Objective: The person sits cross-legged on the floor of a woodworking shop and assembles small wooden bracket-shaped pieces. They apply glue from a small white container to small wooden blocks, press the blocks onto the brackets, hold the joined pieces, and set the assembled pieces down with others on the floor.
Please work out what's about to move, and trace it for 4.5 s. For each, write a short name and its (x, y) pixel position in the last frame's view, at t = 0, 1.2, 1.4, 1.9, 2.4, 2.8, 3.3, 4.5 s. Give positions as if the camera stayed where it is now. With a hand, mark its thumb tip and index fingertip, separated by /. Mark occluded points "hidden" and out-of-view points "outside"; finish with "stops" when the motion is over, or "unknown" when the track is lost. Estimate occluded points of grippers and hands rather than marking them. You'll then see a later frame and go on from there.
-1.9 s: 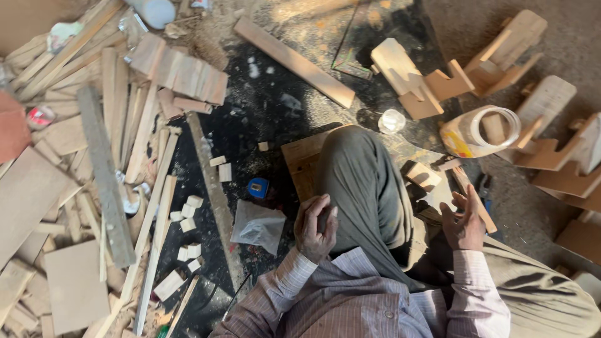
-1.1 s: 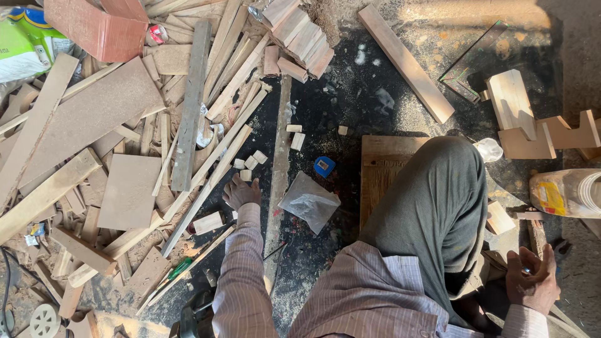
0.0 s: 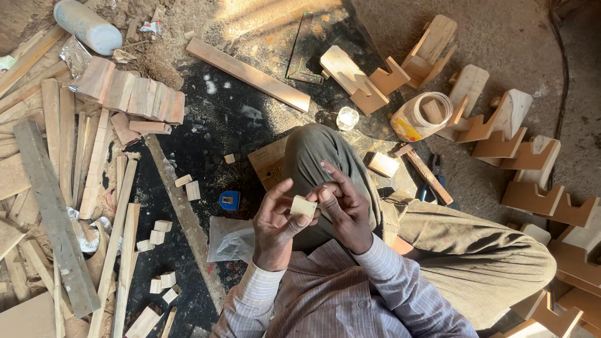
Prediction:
small wooden cube: (302, 208) (293, 214) (295, 215) (294, 211) (306, 214) (312, 204) (309, 198) (272, 196)
left hand: (303, 221)/(290, 188) (302, 233)/(289, 210) (299, 233)/(286, 209) (282, 221)/(292, 204) (288, 209)/(306, 202) (291, 200)/(308, 187) (290, 195)/(306, 189) (259, 204)/(270, 193)
right hand: (323, 196)/(325, 162) (304, 210)/(308, 170) (306, 215)/(309, 169) (314, 201)/(314, 169) (316, 200)/(314, 170) (336, 196)/(338, 167) (353, 194)/(356, 168) (338, 141)/(344, 128)

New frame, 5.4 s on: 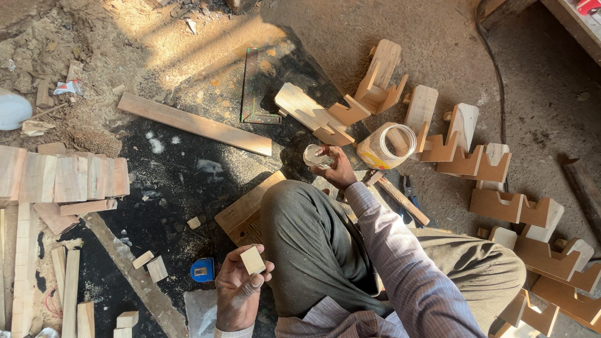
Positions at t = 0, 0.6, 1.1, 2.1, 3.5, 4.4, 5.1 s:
small wooden cube: (253, 260) (252, 260) (254, 258) (311, 245) (322, 249) (323, 243) (352, 210)
left hand: (258, 277)/(248, 249) (257, 275)/(247, 249) (260, 273)/(249, 247) (316, 264)/(306, 231) (323, 266)/(314, 233) (324, 261)/(315, 228) (353, 225)/(349, 198)
right hand: (308, 169)/(316, 153) (306, 169)/(311, 153) (309, 170)/(318, 155) (336, 258)/(319, 243) (340, 253)/(326, 236) (346, 279)/(342, 261) (379, 229)/(396, 199)

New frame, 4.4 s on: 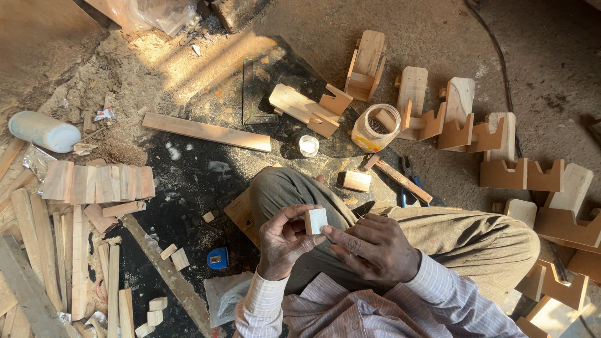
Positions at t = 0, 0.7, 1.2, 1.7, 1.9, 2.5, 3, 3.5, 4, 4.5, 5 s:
small wooden cube: (316, 222) (345, 190) (357, 198) (346, 183) (343, 184) hidden hidden hidden hidden hidden hidden
left hand: (318, 238)/(309, 209) (347, 204)/(339, 178) (360, 213)/(358, 183) (347, 194)/(344, 173) (338, 194)/(339, 177) (335, 190)/(339, 180) (336, 189)/(340, 180) (335, 189)/(338, 179) (336, 184)/(336, 180) stops
right hand: (337, 252)/(326, 231) (380, 209)/(394, 178) (367, 206)/(400, 173) (389, 191)/(415, 167) (386, 189)/(407, 169) (391, 185)/(415, 170) (389, 186)/(413, 170) (386, 186)/(411, 170) stops

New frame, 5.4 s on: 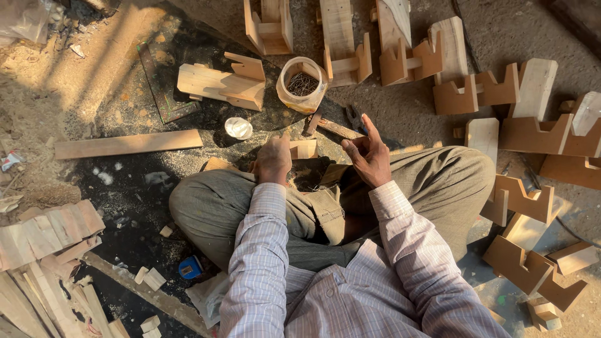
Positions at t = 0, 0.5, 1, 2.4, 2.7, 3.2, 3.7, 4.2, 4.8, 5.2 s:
small wooden cube: hidden hidden hidden hidden hidden (308, 150) (325, 165) (334, 190) (335, 193) (342, 193)
rectangular wooden block: (303, 149) (308, 147) (311, 145) (309, 146) (307, 147) (319, 146) (340, 163) (352, 189) (357, 192) (363, 191)
left hand: (285, 145)/(284, 142) (293, 145)/(295, 143) (302, 146)/(302, 144) (300, 157)/(299, 143) (292, 148)/(291, 143) (303, 159)/(299, 141) (324, 186)/(317, 148) (339, 208)/(332, 176) (343, 210)/(335, 180) (348, 210)/(342, 180)
right hand: (343, 143)/(368, 113) (348, 142)/(372, 115) (346, 143)/(371, 115) (344, 144)/(368, 114) (344, 144)/(368, 115) (345, 142)/(366, 116) (358, 157)/(375, 124) (364, 183)/(393, 139) (367, 187)/(397, 144) (373, 187)/(403, 147)

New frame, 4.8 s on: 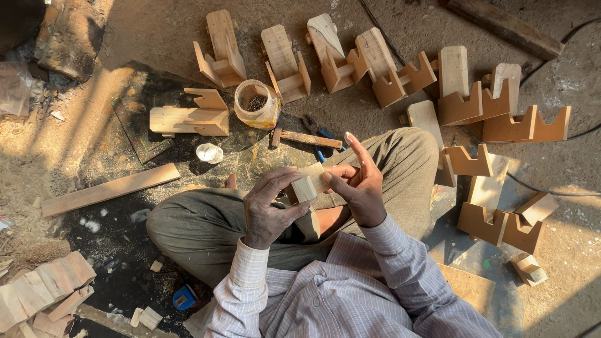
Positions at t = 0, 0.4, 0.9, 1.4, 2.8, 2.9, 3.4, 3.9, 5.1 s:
small wooden cube: (303, 189) (309, 187) (318, 187) (323, 188) (428, 241) (423, 233) (414, 213) (421, 191) hidden
rectangular wooden block: (315, 177) (320, 176) (326, 177) (330, 177) (438, 252) (431, 244) (420, 225) (423, 199) hidden
left hand: (313, 202)/(298, 175) (317, 201)/(304, 173) (324, 201)/(308, 169) (328, 203)/(313, 175) (305, 200)/(289, 163) (301, 200)/(283, 164) (293, 197)/(276, 165) (287, 194)/(271, 166) (280, 196)/(266, 170)
right hand: (330, 177)/(349, 136) (336, 176)/(355, 138) (343, 176)/(359, 141) (347, 176)/(362, 143) (450, 260)/(471, 262) (443, 250)/(461, 254) (429, 231)/(438, 236) (430, 198)/(436, 204) (501, 194)/(523, 194)

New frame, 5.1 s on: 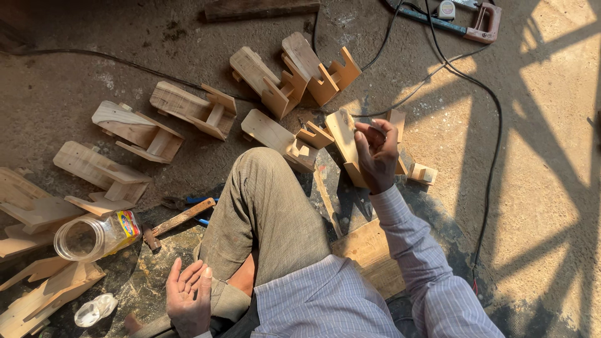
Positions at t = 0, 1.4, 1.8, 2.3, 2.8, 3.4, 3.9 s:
left hand: (207, 272)/(178, 262) (213, 270)/(212, 268) (200, 284)/(212, 289) (188, 280)/(196, 287) (190, 281)/(194, 289) (198, 276)/(197, 285) (201, 277)/(197, 286)
right hand: (359, 134)/(372, 122) (203, 122)/(194, 93) (342, 56)/(359, 41) (335, 71)/(334, 87) (333, 67)/(331, 79) (332, 72)/(329, 78) (335, 73)/(330, 79)

